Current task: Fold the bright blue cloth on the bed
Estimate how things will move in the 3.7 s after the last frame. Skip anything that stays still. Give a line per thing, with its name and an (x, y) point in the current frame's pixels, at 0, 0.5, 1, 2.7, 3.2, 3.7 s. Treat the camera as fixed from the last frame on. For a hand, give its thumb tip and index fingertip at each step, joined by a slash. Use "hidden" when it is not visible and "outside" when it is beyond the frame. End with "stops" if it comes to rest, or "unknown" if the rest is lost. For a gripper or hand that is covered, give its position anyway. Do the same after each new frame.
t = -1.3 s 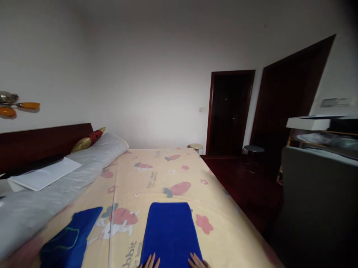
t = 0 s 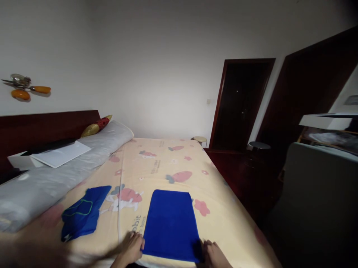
left hand: (137, 254)/(144, 251) (139, 246)/(142, 242) (139, 248)/(144, 245) (138, 260)/(152, 249) (141, 256)/(152, 246) (141, 254)/(147, 248)
right hand: (206, 259)/(203, 257) (206, 250)/(203, 249) (205, 252)/(200, 252) unknown

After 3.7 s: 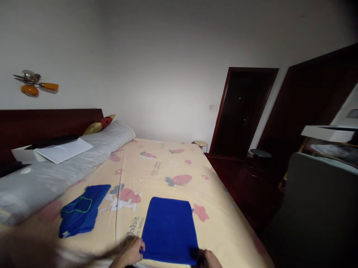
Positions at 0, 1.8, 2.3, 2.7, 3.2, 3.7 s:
left hand: (138, 257)/(143, 251) (142, 250)/(149, 241) (143, 252)/(147, 244) (145, 255)/(152, 241) (145, 254)/(151, 245) outside/(164, 255)
right hand: (199, 267)/(197, 265) (199, 260)/(194, 258) (202, 262)/(194, 252) (197, 259)/(187, 248) (194, 258)/(187, 248) outside/(178, 257)

